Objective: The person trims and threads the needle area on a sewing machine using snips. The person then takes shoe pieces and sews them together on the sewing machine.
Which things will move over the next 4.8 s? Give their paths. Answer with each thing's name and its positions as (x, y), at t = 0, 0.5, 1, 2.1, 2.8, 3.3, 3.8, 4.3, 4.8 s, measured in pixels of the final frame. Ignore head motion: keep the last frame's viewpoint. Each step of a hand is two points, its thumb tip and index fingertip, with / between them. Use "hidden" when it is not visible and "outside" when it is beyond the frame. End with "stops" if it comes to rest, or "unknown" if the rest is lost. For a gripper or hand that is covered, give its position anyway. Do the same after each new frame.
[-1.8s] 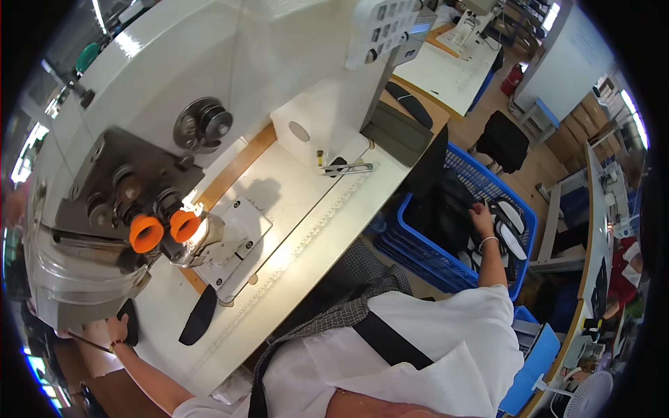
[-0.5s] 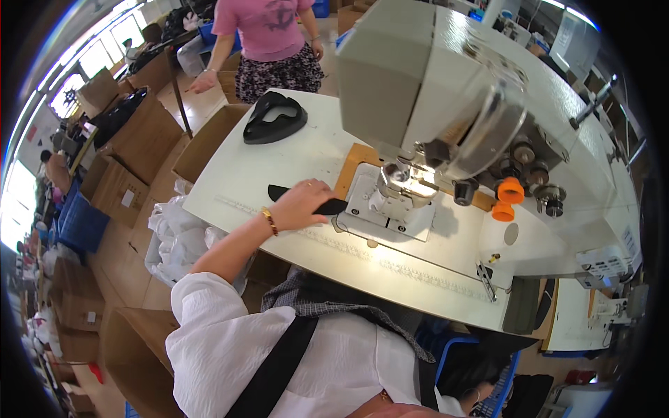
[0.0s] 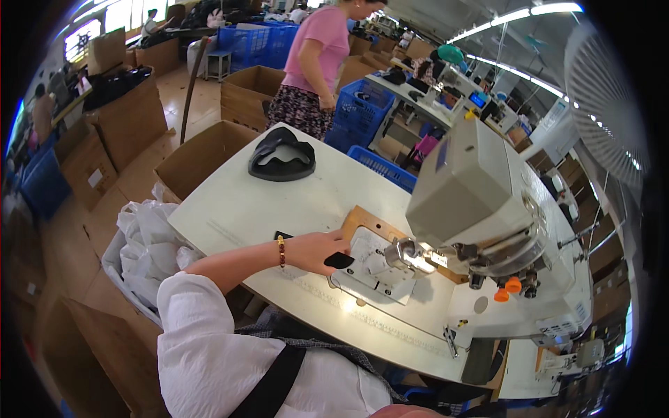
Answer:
black curved shoe panel: (319, 252) (351, 233) (339, 233) (310, 243) (306, 247) (310, 244) (347, 271) (351, 271) (352, 275)
black loop-shaped shoe upper: hidden (381, 289) (387, 282) (386, 289) (396, 289) (392, 287) (386, 287) (389, 289) (396, 293)
left hand: (334, 270)/(345, 256) (394, 258)/(407, 245) (389, 271)/(405, 259) (383, 281)/(397, 268) (395, 276)/(408, 261) (392, 272)/(401, 263) (365, 269)/(390, 269) (375, 287)/(398, 268) (395, 283)/(400, 267)
right hand: (482, 411)/(489, 409) (421, 296)/(416, 278) (397, 291)/(397, 276) (394, 301)/(399, 287) (422, 301)/(411, 288) (404, 292)/(402, 278) (404, 288)/(404, 278) (392, 290)/(396, 286) (404, 289)/(398, 301)

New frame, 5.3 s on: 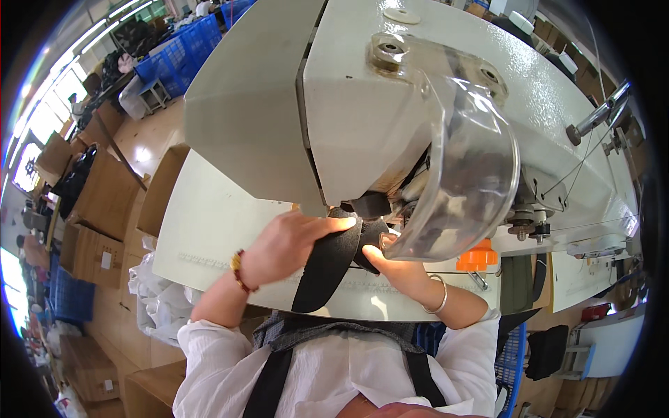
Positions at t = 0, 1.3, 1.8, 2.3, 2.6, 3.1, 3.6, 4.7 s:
black curved shoe panel: (329, 259) (329, 273) (329, 251) (330, 246) (334, 242) (338, 240) (345, 233) (345, 219)
left hand: (320, 242)/(346, 222) (334, 247)/(350, 235) (338, 221)/(343, 208) (328, 242)/(337, 221) (329, 234)/(330, 227) (329, 220)/(331, 218) (327, 231)/(332, 221) (331, 221)/(336, 220)
right hand: (361, 251)/(366, 255) (358, 269)/(366, 266) (364, 265)/(373, 270) (377, 255)/(375, 245) (381, 235)/(370, 227) (370, 245)/(374, 234) (378, 262)/(381, 245) (383, 242)/(387, 215)

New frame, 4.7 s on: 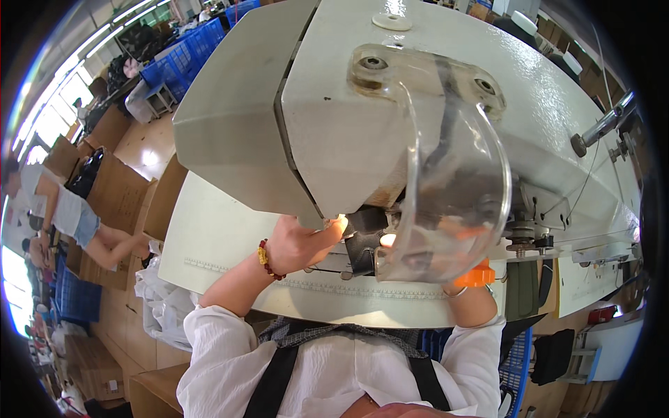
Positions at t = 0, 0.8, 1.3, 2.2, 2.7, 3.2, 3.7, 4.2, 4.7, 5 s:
black curved shoe panel: (348, 227) (329, 178) hidden hidden hidden (240, 142) (219, 167) (226, 171) stops
black loop-shaped shoe upper: (363, 252) (338, 175) hidden hidden hidden (227, 116) (224, 162) stops
stack of black and white shoe panels: hidden hidden hidden hidden hidden hidden hidden hidden (476, 417) (486, 376)
left hand: (334, 229)/(339, 228) (370, 220)/(356, 220) (352, 228)/(350, 200) (350, 217)/(348, 202) (342, 203)/(345, 183) (234, 160)/(223, 147) (209, 165)/(207, 149) (227, 195)/(228, 183) (268, 226)/(270, 220) (372, 343)/(396, 315)
right hand: (387, 250)/(391, 222) (403, 219)/(414, 209) (385, 251)/(370, 242) (389, 251)/(389, 236) (405, 239)/(388, 224) (545, 291)/(545, 280) (491, 374)/(493, 379) (496, 387)/(506, 387) outside (477, 401)/(501, 385)

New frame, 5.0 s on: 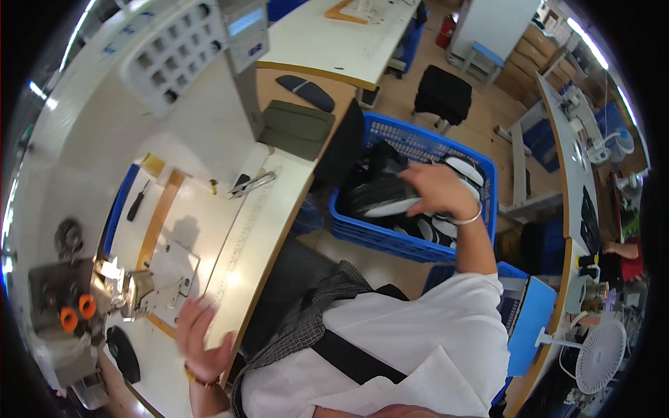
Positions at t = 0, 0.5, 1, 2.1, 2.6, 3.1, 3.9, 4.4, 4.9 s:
stack of black and white shoe panels: (385, 196) (194, 337) (183, 365) (159, 336) (155, 343) (153, 348) (119, 375) stops
black curved shoe panel: hidden hidden hidden hidden hidden hidden (134, 374) (131, 334) (137, 340)
black loop-shaped shoe upper: hidden hidden hidden hidden (385, 163) (405, 177) (184, 296) (164, 314) (169, 316)
left hand: (232, 334)/(205, 308) (214, 345)/(202, 315) (194, 358)/(201, 341) (176, 356)/(139, 327) (181, 342)/(157, 329) (188, 340)/(168, 331) (140, 379)/(117, 373) (120, 357)/(106, 351) (166, 316)/(147, 305)
right hand: (414, 214)/(409, 179) (207, 338)/(185, 340) (205, 360)/(200, 359) (318, 205)/(318, 206) (373, 181)/(382, 179) (403, 161)/(407, 155) (192, 261)/(161, 269) (168, 302)/(158, 312) (179, 300)/(163, 305)

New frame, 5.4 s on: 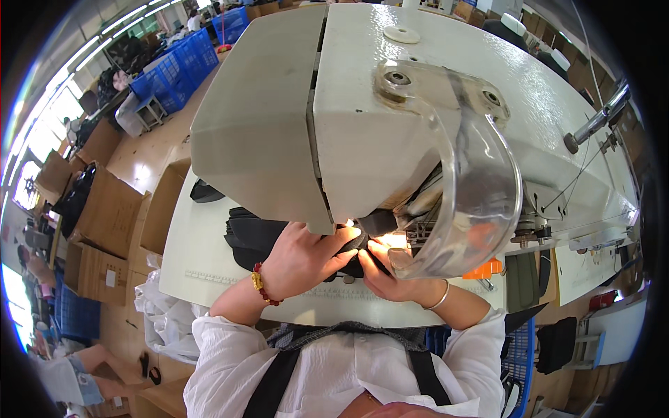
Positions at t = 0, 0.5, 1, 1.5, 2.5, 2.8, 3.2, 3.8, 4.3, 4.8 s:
black curved shoe panel: (284, 234) (277, 237) (274, 241) (276, 239) (342, 239) (345, 241) (351, 236) (323, 292) (328, 293) (342, 274)
black loop-shaped shoe upper: (352, 263) (353, 263) (369, 259) (358, 258) (363, 265) (370, 265) (375, 254) (369, 276) (368, 279) (371, 267)
left hand: (348, 261)/(353, 235) (346, 254)/(353, 230) (351, 256)/(355, 232) (353, 244)/(356, 226) (349, 268)/(352, 242) (361, 256)/(351, 245) (357, 259)/(357, 244) (332, 280)/(350, 263) (334, 275)/(348, 268) (339, 277)/(349, 270)
right hand: (373, 266)/(365, 254) (372, 275)/(366, 261) (411, 242)/(409, 226) (384, 252)/(374, 245) (367, 275)/(379, 275) (368, 272)/(373, 277) (368, 268)/(375, 270) (362, 269)/(359, 256) (361, 267)/(359, 256) (362, 275)/(365, 269)

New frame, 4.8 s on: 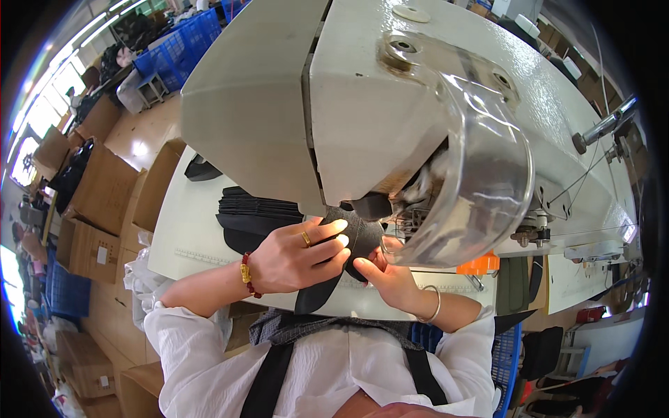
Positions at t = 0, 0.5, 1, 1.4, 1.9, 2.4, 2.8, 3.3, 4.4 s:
black curved shoe panel: (332, 261) (325, 269) (331, 253) (331, 243) (335, 239) (344, 234) (349, 228) (346, 220) hidden
black loop-shaped shoe upper: (363, 256) (364, 246) (363, 239) (365, 235) (359, 236) (364, 242) (358, 254) (359, 250) hidden
left hand: (329, 263)/(340, 257) (330, 246)/(340, 238) (330, 230)/(343, 220) (328, 237)/(337, 220) (333, 234)/(335, 219) (330, 250)/(332, 239) (331, 245)/(335, 242) (331, 231)/(337, 225) (332, 213)/(334, 190)
right hand: (352, 264)/(356, 258) (355, 255)/(368, 261) (369, 250)/(374, 251) (385, 251)/(387, 251) (387, 241)/(385, 244) (371, 259)/(366, 251) (378, 260)/(367, 256) (393, 235)/(378, 229) (378, 241)/(363, 233)

